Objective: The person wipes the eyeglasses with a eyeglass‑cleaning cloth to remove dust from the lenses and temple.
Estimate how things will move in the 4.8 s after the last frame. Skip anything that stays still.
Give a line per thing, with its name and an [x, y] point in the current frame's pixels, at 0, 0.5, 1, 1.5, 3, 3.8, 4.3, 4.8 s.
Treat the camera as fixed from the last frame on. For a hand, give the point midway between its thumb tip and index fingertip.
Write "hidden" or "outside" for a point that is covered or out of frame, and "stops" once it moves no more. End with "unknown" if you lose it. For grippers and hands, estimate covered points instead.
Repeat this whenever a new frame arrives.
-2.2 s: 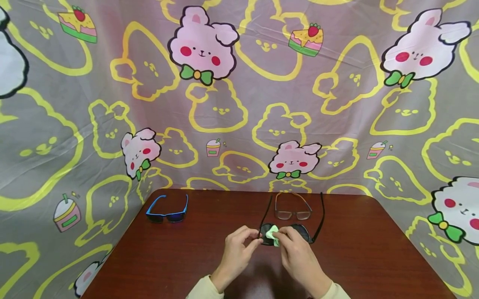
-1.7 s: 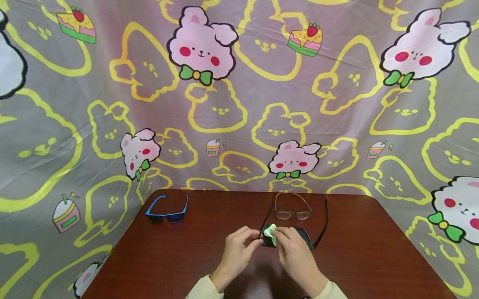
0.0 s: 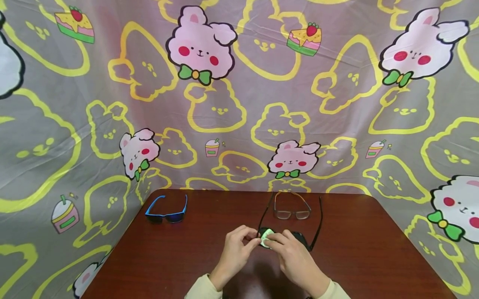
black sunglasses: [286, 235] [284, 236] [270, 246] [267, 249] [259, 252] [261, 259] stops
light green cleaning cloth: [266, 238] [269, 239] [274, 240] [278, 239] [278, 227] [274, 232] stops
left hand: [260, 239] [257, 236] [253, 231] [254, 232] [259, 238] [262, 238] stops
right hand: [270, 247] [275, 247] [276, 242] [278, 241] [280, 229] [271, 240] stops

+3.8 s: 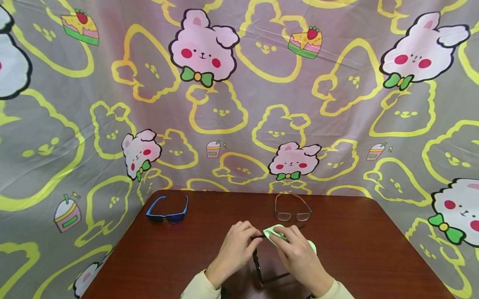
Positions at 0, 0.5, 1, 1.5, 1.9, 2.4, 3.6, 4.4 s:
light green cleaning cloth: [275, 233] [272, 232] [271, 234] [271, 237] [271, 238] [275, 239] [297, 256] [299, 257]
right hand: [271, 241] [270, 242] [269, 239] [272, 239] [273, 240] [277, 241] [285, 236] [289, 236]

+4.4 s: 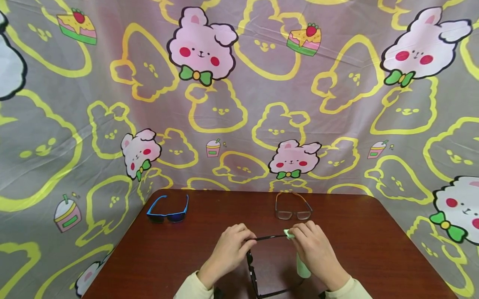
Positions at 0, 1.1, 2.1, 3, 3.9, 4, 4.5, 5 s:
black sunglasses: [257, 267] [254, 268] [252, 269] [226, 243] [219, 221] [219, 220] [217, 217] [216, 216]
light green cleaning cloth: [299, 256] [305, 258] [313, 260] [322, 255] stops
left hand: [256, 242] [253, 243] [248, 243] [208, 220] [200, 215] [199, 216] [197, 216] [196, 211]
right hand: [289, 235] [292, 238] [300, 237] [320, 234] [317, 241] stops

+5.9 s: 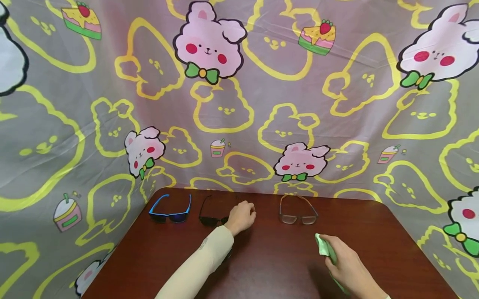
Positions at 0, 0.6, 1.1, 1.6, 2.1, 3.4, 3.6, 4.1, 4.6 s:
light green cleaning cloth: [326, 251] [321, 256] [320, 252] [323, 251] [321, 253] [327, 252] [325, 254] [321, 251] [320, 243]
clear eyeglasses with orange temples: [299, 216] [299, 216] [299, 216] [297, 217] [296, 221] [291, 213] [286, 218] [282, 230] [285, 234]
left hand: [256, 214] [278, 215] [280, 216] [281, 219] [281, 219] [272, 211] [265, 216] [258, 228] [260, 231]
right hand: [324, 247] [316, 250] [315, 248] [318, 247] [317, 247] [326, 242] [326, 239] [324, 234] [326, 233]

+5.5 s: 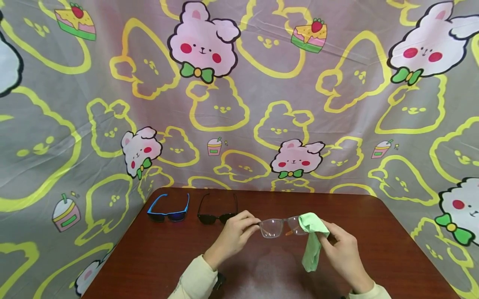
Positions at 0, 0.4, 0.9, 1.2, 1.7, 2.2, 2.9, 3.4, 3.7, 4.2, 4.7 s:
light green cleaning cloth: [313, 238] [315, 239] [311, 238] [311, 239] [307, 238] [307, 238] [307, 236] [303, 234] [302, 233] [296, 229] [293, 229]
right hand: [318, 226] [318, 226] [316, 226] [313, 228] [310, 230] [311, 229] [310, 231] [309, 231] [309, 232] [304, 232] [300, 233]

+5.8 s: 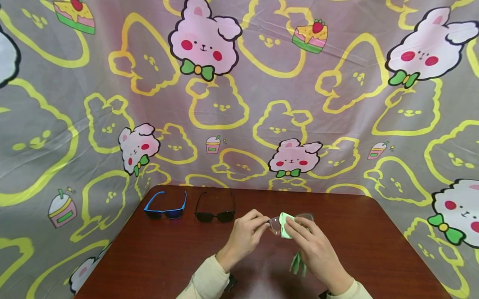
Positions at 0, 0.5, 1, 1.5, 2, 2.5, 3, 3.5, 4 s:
light green cleaning cloth: [287, 228] [285, 229] [283, 231] [281, 232] [280, 236] [293, 251] [311, 251] [319, 244] [315, 242]
clear eyeglasses with orange temples: [291, 223] [291, 224] [292, 223] [293, 222] [292, 219] [285, 217] [280, 220] [281, 224] [283, 226]
left hand: [271, 224] [271, 224] [272, 224] [272, 223] [270, 221] [263, 219] [258, 221] [257, 224] [259, 226]
right hand: [292, 232] [288, 232] [286, 233] [284, 235] [284, 238] [293, 237] [310, 227] [321, 222] [315, 225]

